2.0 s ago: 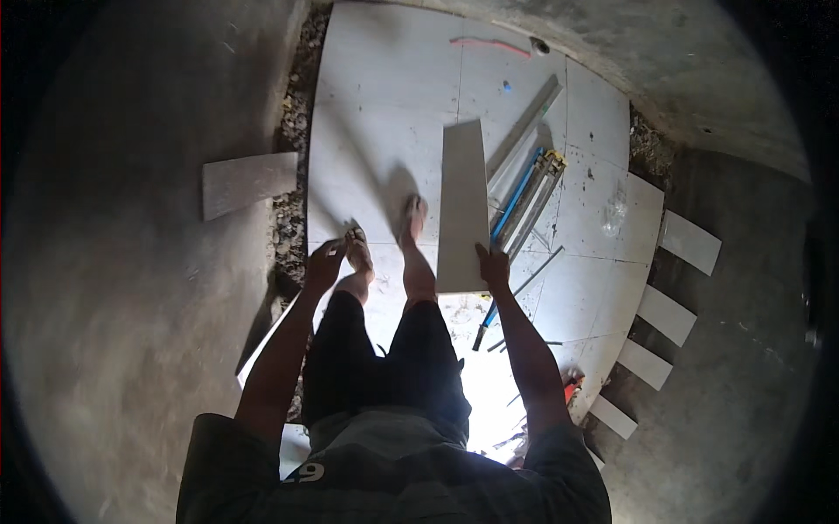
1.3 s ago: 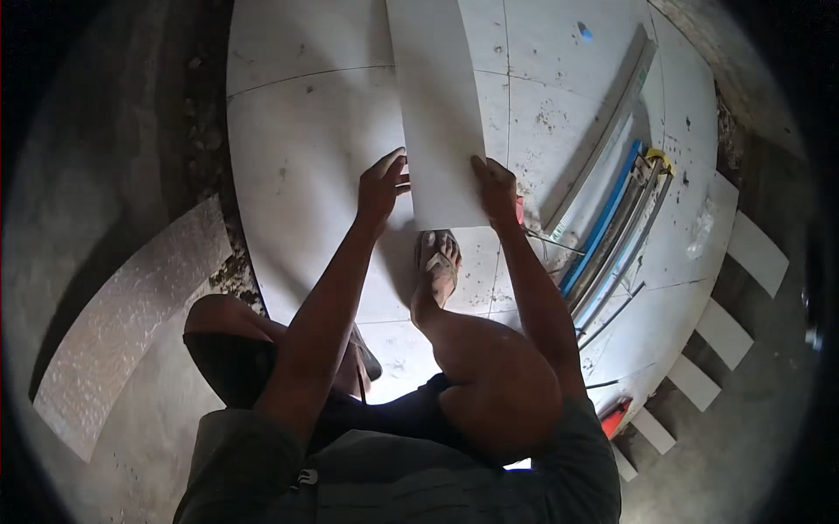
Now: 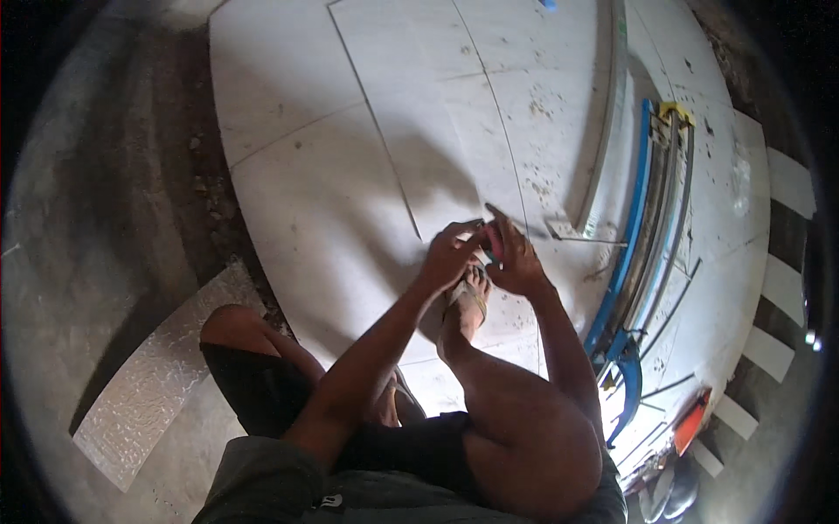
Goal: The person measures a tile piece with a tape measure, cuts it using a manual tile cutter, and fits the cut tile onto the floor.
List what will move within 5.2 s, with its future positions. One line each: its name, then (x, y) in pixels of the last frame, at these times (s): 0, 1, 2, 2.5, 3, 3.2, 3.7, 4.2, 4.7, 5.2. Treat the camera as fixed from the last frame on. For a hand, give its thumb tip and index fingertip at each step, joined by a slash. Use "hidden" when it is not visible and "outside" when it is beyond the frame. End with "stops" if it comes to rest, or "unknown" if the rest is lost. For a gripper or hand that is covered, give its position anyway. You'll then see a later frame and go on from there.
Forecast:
long white tile piece: (414, 105) (414, 105) (414, 105) (414, 105) (403, 90) (404, 95) (377, 137) (364, 160) (373, 169) (411, 151)
green tape measure: (493, 241) (536, 202) (535, 204) (526, 207) (534, 194) (532, 197) (524, 138) (435, 66) (497, 98) (522, 275)
left hand: (489, 234)/(484, 222) (433, 232)/(426, 235) (431, 233)/(424, 237) (432, 231)/(422, 236) (481, 189)/(411, 161) (468, 203)/(403, 165) (401, 275)/(352, 232) (366, 291)/(320, 250) (325, 285)/(303, 234) (298, 120)/(346, 82)
right hand: (498, 260)/(502, 206) (523, 201)/(536, 196) (523, 202)/(534, 195) (524, 214)/(537, 211) (525, 186)/(527, 194) (522, 189)/(528, 196) (510, 133)/(511, 134) (427, 66)/(429, 67) (488, 82)/(489, 91) (524, 252)/(519, 253)

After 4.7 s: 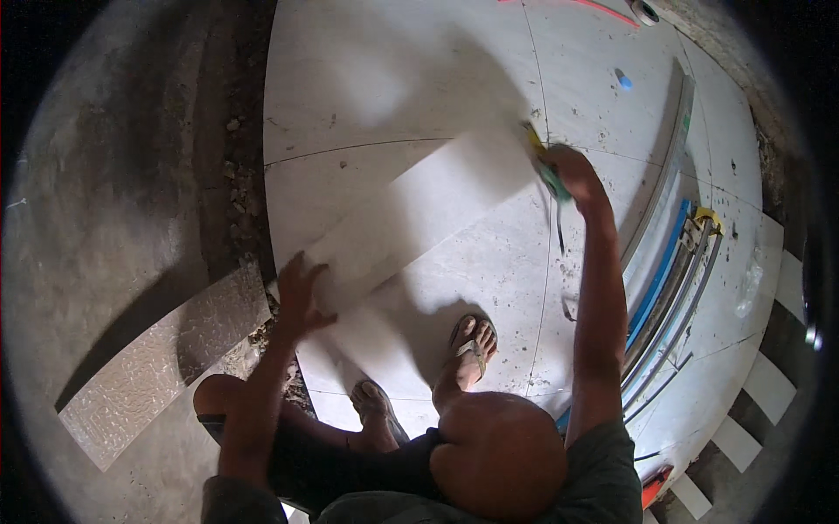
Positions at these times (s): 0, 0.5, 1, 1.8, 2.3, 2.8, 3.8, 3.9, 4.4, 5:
long white tile piece: (413, 216) (456, 205) (499, 177) (476, 224) stops
green tape measure: (551, 176) (525, 350) (503, 351) (478, 321) (471, 312) (465, 318) (422, 281) (408, 274) (420, 270) (427, 274)
left hand: (337, 313)/(327, 260) (349, 140)/(408, 115) (434, 74)/(478, 90) (419, 154)/(406, 127) (439, 266)/(430, 256) (458, 304)/(461, 294) (428, 283)/(430, 280) (420, 276)/(422, 269) (427, 270)/(425, 261) (436, 274)/(434, 264)
right hand: (547, 159)/(546, 167) (532, 329)/(527, 328) (502, 331)/(497, 326) (473, 299)/(469, 298) (468, 289)/(458, 286) (471, 295)/(471, 293) (501, 284)/(500, 280) (502, 277)/(503, 273) stops

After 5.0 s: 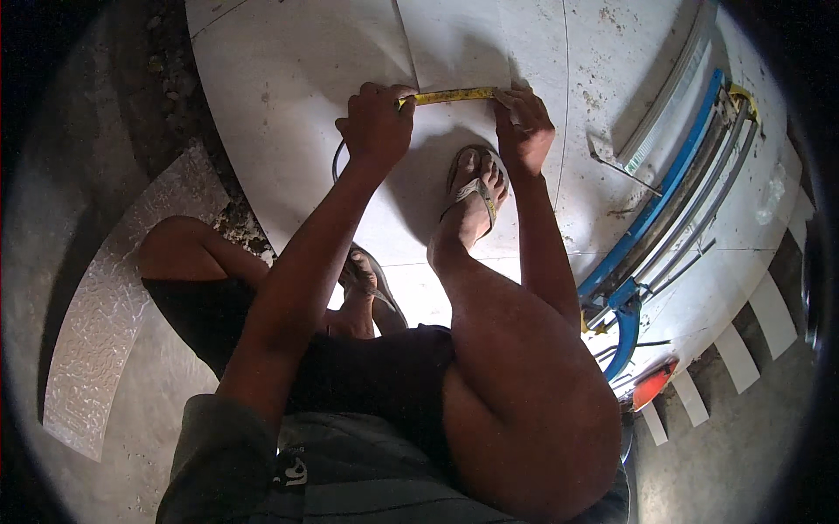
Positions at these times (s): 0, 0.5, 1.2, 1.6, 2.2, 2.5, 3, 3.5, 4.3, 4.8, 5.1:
long white tile piece: (452, 26) (452, 26) (452, 26) (452, 26) (452, 26) (452, 26) (452, 26) (452, 26) (452, 26) outside outside
green tape measure: (396, 103) (400, 99) (401, 98) (401, 96) (401, 95) (396, 94) (404, 96) (402, 108) (373, 125) (377, 145) (377, 145)
left hand: (408, 103)/(404, 93) (414, 99)/(409, 93) (411, 97)/(406, 95) (411, 95)/(401, 90) (409, 94)/(405, 88) (403, 95)/(395, 94) (407, 95)/(396, 94) (407, 111)/(401, 104) (390, 140)/(382, 102) (379, 35)/(359, 40) (352, 20)/(349, 24)
right hand: (496, 101)/(498, 95) (498, 103)/(497, 93) (497, 98)/(499, 89) (496, 99)/(500, 91) (497, 104)/(493, 94) (497, 104)/(491, 94) (497, 108)/(494, 99) (494, 123)/(497, 117) (469, 89)/(502, 61) (453, 55)/(493, 53) (400, 66)/(424, 64)

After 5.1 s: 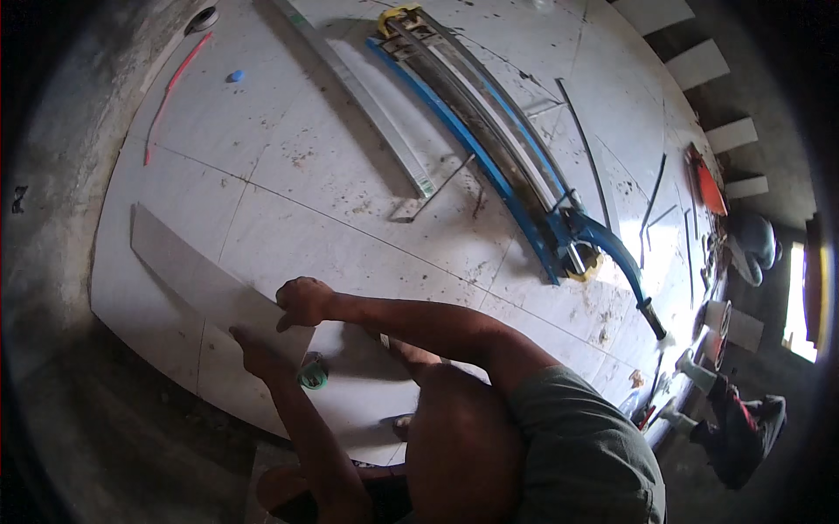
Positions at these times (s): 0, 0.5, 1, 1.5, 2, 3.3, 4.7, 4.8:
long white tile piece: (216, 288) (134, 251) (269, 136) (342, 135) (426, 143) (516, 145) (544, 131) (540, 128)
thin white tile offcut strip: (482, 107) (482, 107) (482, 107) (471, 120) (516, 127) (629, 160) stops
left hand: (240, 331)/(246, 327) (200, 318)/(209, 304) (320, 293)/(320, 286) (373, 298)/(358, 307) (420, 279)/(401, 290) (454, 222)/(444, 248) (634, 289)/(636, 277) (638, 287)/(640, 276)
right hand: (278, 331)/(290, 310) (478, 280)/(470, 264) (574, 164)/(576, 151) (523, 170)/(531, 147) (530, 163)/(531, 147) (637, 119)/(667, 102) (573, 149)/(576, 160) (565, 147)/(565, 157)

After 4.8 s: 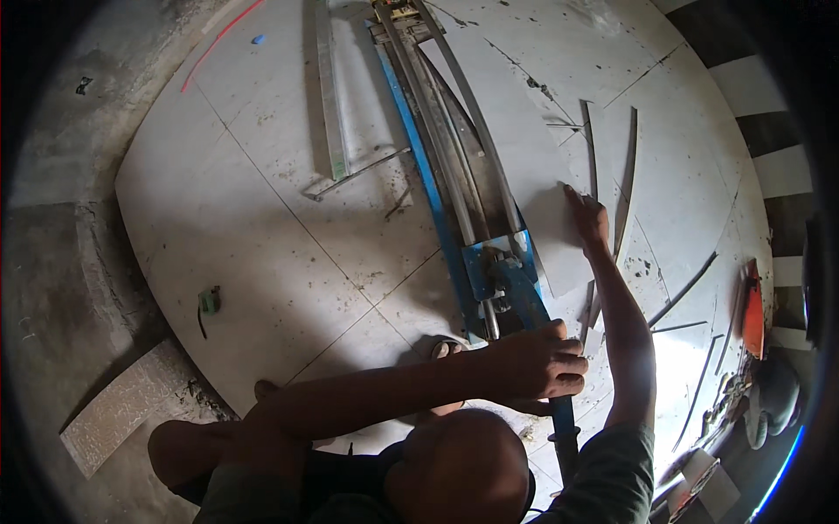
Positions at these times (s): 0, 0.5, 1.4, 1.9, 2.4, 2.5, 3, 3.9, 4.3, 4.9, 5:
long white tile piece: (518, 147) (503, 144) (600, 106) (583, 86) (570, 89) (571, 87) (570, 44) (325, 43) (483, 82) (570, 136) (558, 141)
blue tile cutter sliding handle: (544, 341) (547, 345) (539, 346) (537, 345) (536, 344) (535, 346) (540, 380) (540, 380) (540, 380) (538, 347) (535, 344)
left hand: (554, 403)/(562, 387) (556, 424)/(569, 399) (545, 419)/(561, 405) (543, 418)/(559, 404) (537, 419)/(561, 403) (538, 422)/(561, 404) (463, 210)/(411, 153) (327, 221)/(338, 228) (478, 243)/(460, 212) (553, 401)/(553, 393) (556, 402)/(554, 393)
right hand: (566, 189)/(570, 205) (555, 190)/(556, 203) (628, 167)/(617, 185) (619, 162)/(606, 178) (610, 166)/(596, 180) (611, 165)/(596, 176) (575, 139)/(565, 143) (402, 190)/(419, 192) (559, 150)/(541, 164) (599, 189)/(594, 214) (587, 194)/(583, 220)

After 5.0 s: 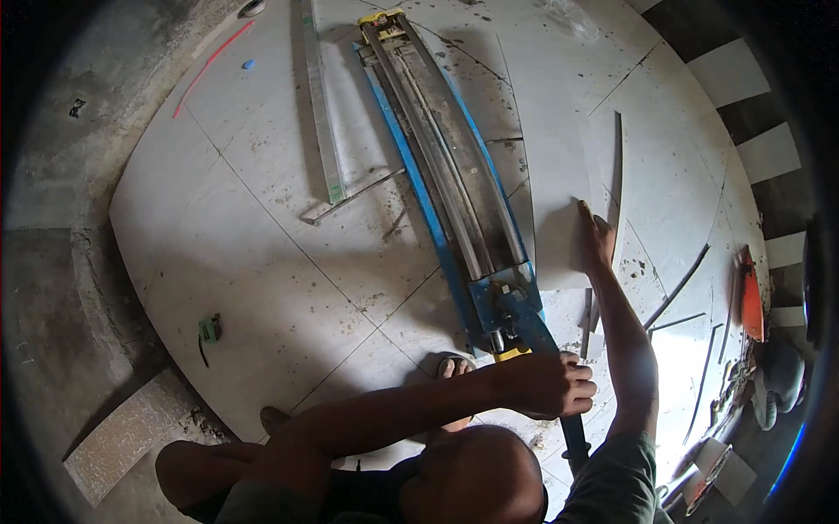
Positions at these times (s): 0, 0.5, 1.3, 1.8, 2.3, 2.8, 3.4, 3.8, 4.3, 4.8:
long white tile piece: (554, 155) (521, 160) (469, 156) (463, 154) (466, 155) (476, 154) (469, 186) stops
blue tile cutter sliding handle: (545, 354) (553, 348) (550, 346) (548, 345) (550, 346) (558, 354) (562, 366) (522, 214) (459, 85) (452, 71)
left hand: (569, 408)/(567, 399) (578, 411)/(575, 403) (583, 413)/(575, 405) (580, 412)/(575, 405) (578, 411)/(580, 403) (565, 415)/(580, 408) (490, 288)/(490, 273) (412, 230)/(409, 218) (437, 259)/(433, 237) (450, 262)/(432, 224)
right hand: (583, 204)/(581, 230) (563, 219)/(564, 242) (533, 219)/(535, 241) (529, 220)/(531, 242) (530, 216)/(531, 238) (541, 219)/(549, 226) (582, 460)/(573, 437) (572, 284)/(544, 259) (474, 100)/(456, 75) (459, 47)/(442, 61)

